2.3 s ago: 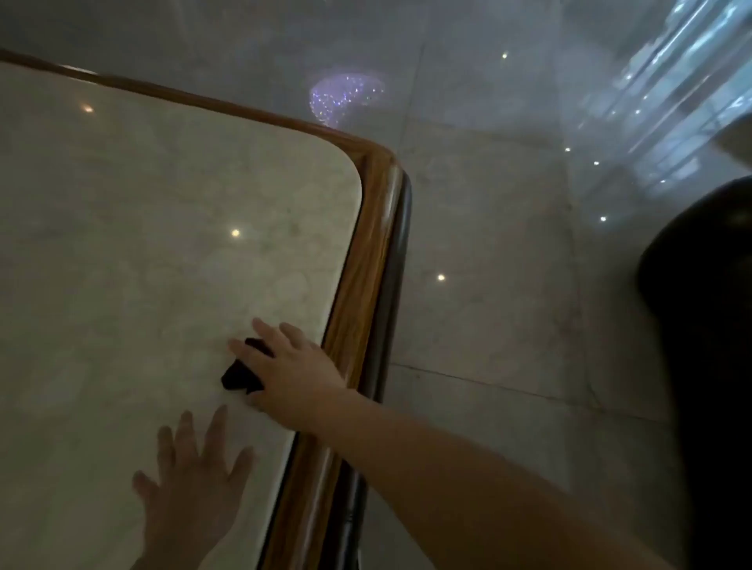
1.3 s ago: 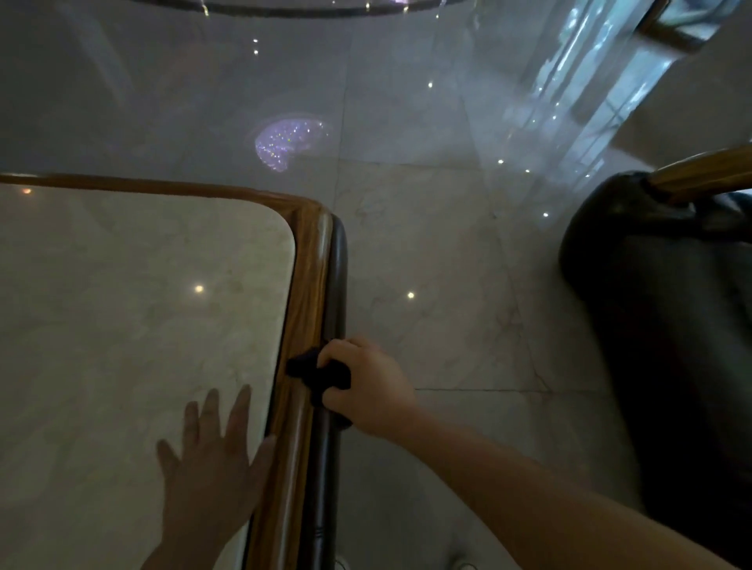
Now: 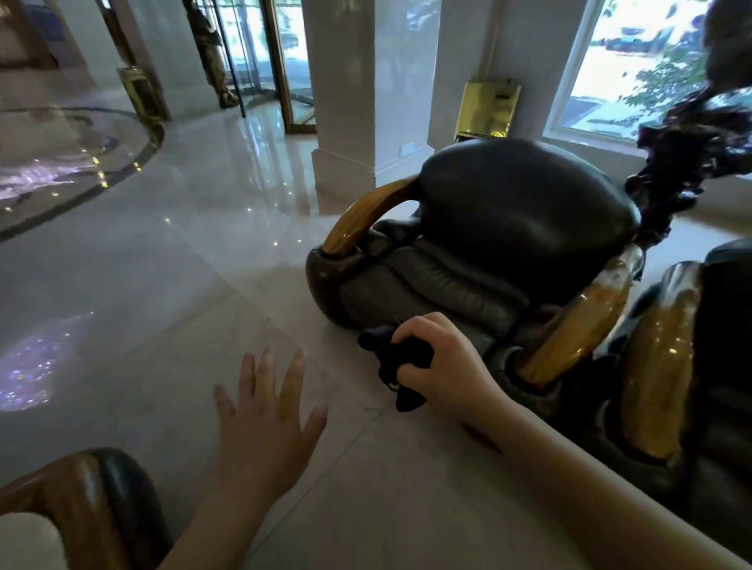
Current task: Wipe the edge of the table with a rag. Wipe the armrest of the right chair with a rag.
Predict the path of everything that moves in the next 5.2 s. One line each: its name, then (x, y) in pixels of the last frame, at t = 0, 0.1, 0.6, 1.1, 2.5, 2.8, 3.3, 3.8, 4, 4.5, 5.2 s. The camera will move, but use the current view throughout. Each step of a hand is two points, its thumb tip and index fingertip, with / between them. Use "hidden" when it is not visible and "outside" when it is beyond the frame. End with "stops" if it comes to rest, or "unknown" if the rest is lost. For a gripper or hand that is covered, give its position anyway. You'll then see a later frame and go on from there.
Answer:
dark rag: (398, 362) (440, 355) (607, 315) (661, 310) (696, 347) (675, 336) (663, 346) (662, 340) (684, 327) (687, 321) (673, 329)
left hand: (325, 400)/(294, 347) (361, 388)/(335, 336) (520, 332)/(507, 288) (585, 298)/(580, 268) (600, 322)/(592, 305) (601, 322)/(593, 305) (602, 320)/(594, 303) (600, 323)/(595, 306) (601, 322)/(598, 307) (601, 323)/(598, 306) (599, 323)/(585, 306)
right hand: (396, 371)/(391, 344) (434, 367)/(432, 339) (602, 326)/(608, 302) (656, 315)/(664, 300) (687, 346)/(706, 347) (666, 336)/(683, 332) (655, 349)/(669, 340) (653, 343)/(663, 333) (674, 324)/(694, 322) (677, 317)/(701, 317) (664, 329)/(680, 324)

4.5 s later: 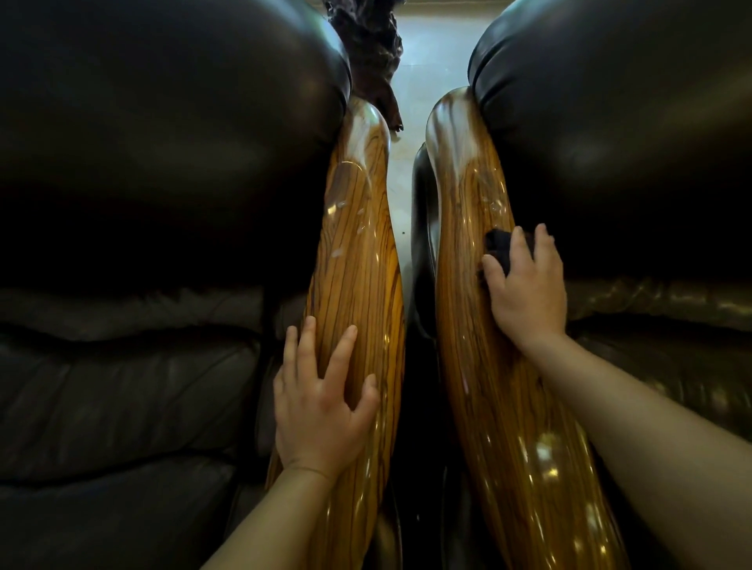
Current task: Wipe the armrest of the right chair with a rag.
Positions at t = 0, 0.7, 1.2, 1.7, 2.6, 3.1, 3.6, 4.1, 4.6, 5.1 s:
dark rag: (504, 249) (496, 294) (510, 264) (499, 236) (499, 220) (495, 224) (483, 211) (451, 256) (481, 273) (486, 250)
left hand: (370, 379)/(346, 329) (366, 379)/(325, 335) (385, 354)/(356, 300) (380, 357)/(359, 302) stops
right hand: (488, 257)/(521, 229) (484, 313)/(499, 272) (496, 273)/(522, 243) (486, 242)/(512, 217) (490, 228)/(508, 203) (494, 229)/(491, 205) (459, 236)/(481, 192) (449, 293)/(435, 264) (472, 312)/(464, 268) (470, 277)/(468, 243)

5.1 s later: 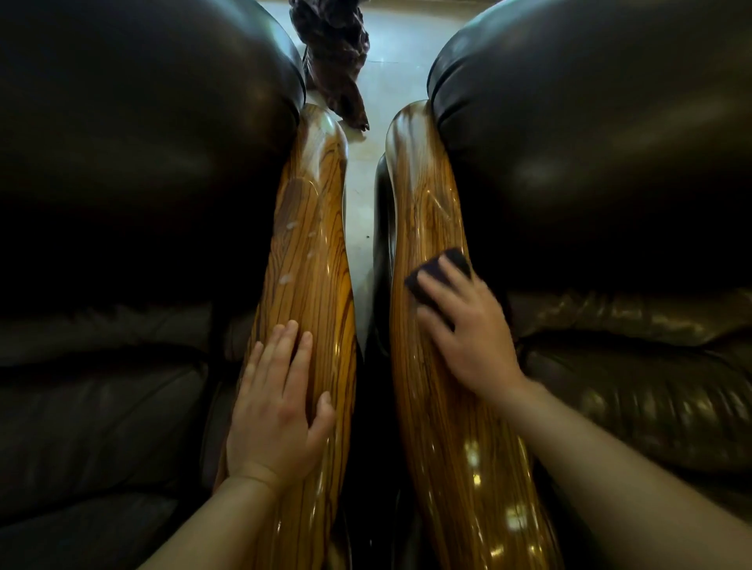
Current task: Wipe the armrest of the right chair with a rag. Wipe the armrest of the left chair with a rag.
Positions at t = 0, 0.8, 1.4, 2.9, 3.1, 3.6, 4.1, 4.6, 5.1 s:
dark rag: (437, 280) (439, 405) (419, 356) (294, 309) (282, 310) (281, 326) (287, 286) (319, 303) (316, 296)
left hand: (325, 393)/(306, 335) (326, 390)/(304, 334) (311, 404)/(278, 346) (286, 404)/(264, 363) (283, 404)/(268, 369) (282, 404)/(271, 376) (287, 406)/(276, 376) (301, 412)/(295, 361) (291, 398)/(291, 360)
right hand: (421, 308)/(420, 272) (424, 451)/(417, 403) (407, 399)/(399, 362) (299, 338)/(289, 307) (281, 345)/(275, 313) (284, 351)/(280, 331) (284, 314)/(284, 275) (302, 322)/(324, 277) (304, 319)/(306, 282)

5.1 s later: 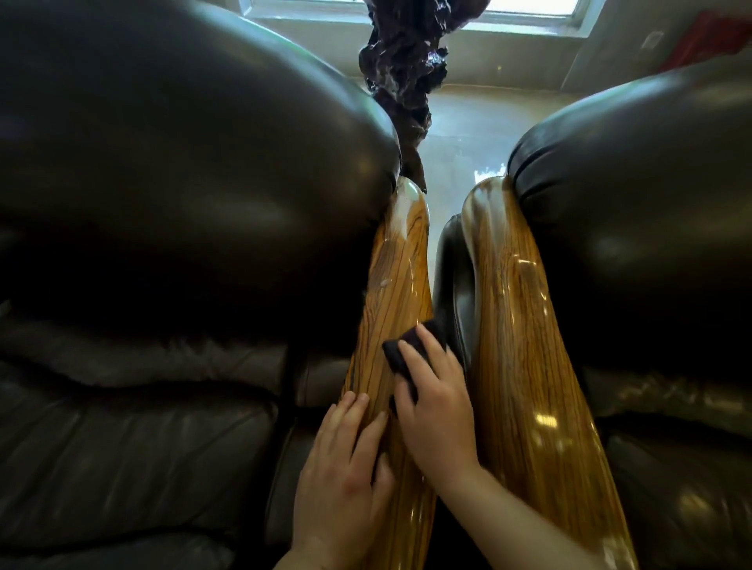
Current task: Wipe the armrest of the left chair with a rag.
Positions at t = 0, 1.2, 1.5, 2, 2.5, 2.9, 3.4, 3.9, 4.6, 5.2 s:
dark rag: (412, 353) (418, 306) (393, 271) (411, 248) (400, 244) (396, 289) (390, 303) (385, 376) (386, 445) outside
left hand: (383, 455)/(382, 415) (395, 384)/(391, 349) (395, 382)/(393, 350) (395, 382)/(392, 349) (394, 387)/(393, 349) (395, 386)/(390, 347) (395, 381)/(391, 345) (379, 520)/(373, 453) outside outside
right hand: (400, 375)/(402, 338) (413, 301)/(416, 273) (389, 270)/(393, 247) (410, 223)/(405, 230) (386, 267)/(381, 244) (372, 320)/(355, 305) (391, 327)/(370, 317) (383, 409)/(359, 375) (356, 480)/(336, 439) outside

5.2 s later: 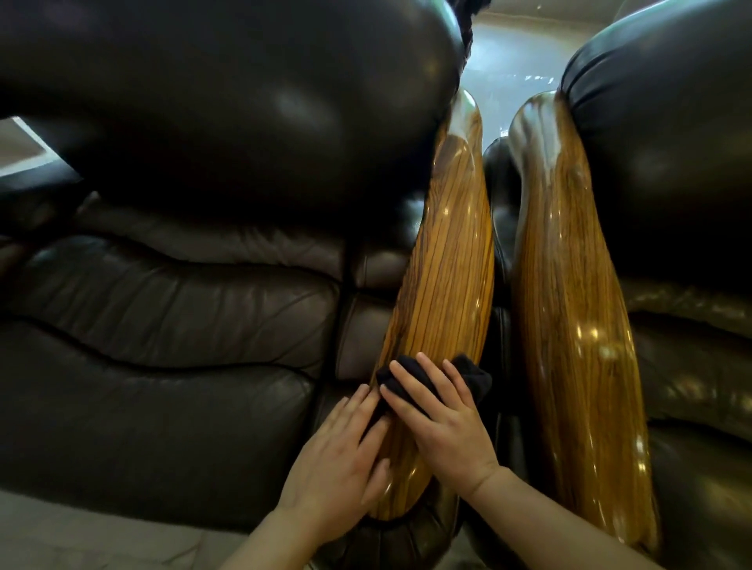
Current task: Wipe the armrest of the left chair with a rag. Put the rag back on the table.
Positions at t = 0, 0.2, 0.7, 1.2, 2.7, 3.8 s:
dark rag: (432, 380) (417, 416) (400, 422) (294, 546) hidden hidden
left hand: (389, 458)/(389, 410) (370, 480)/(376, 430) (342, 515)/(314, 443) outside unknown
right hand: (408, 418)/(385, 382) (403, 455)/(373, 430) (396, 431)/(368, 390) outside/(243, 495) unknown

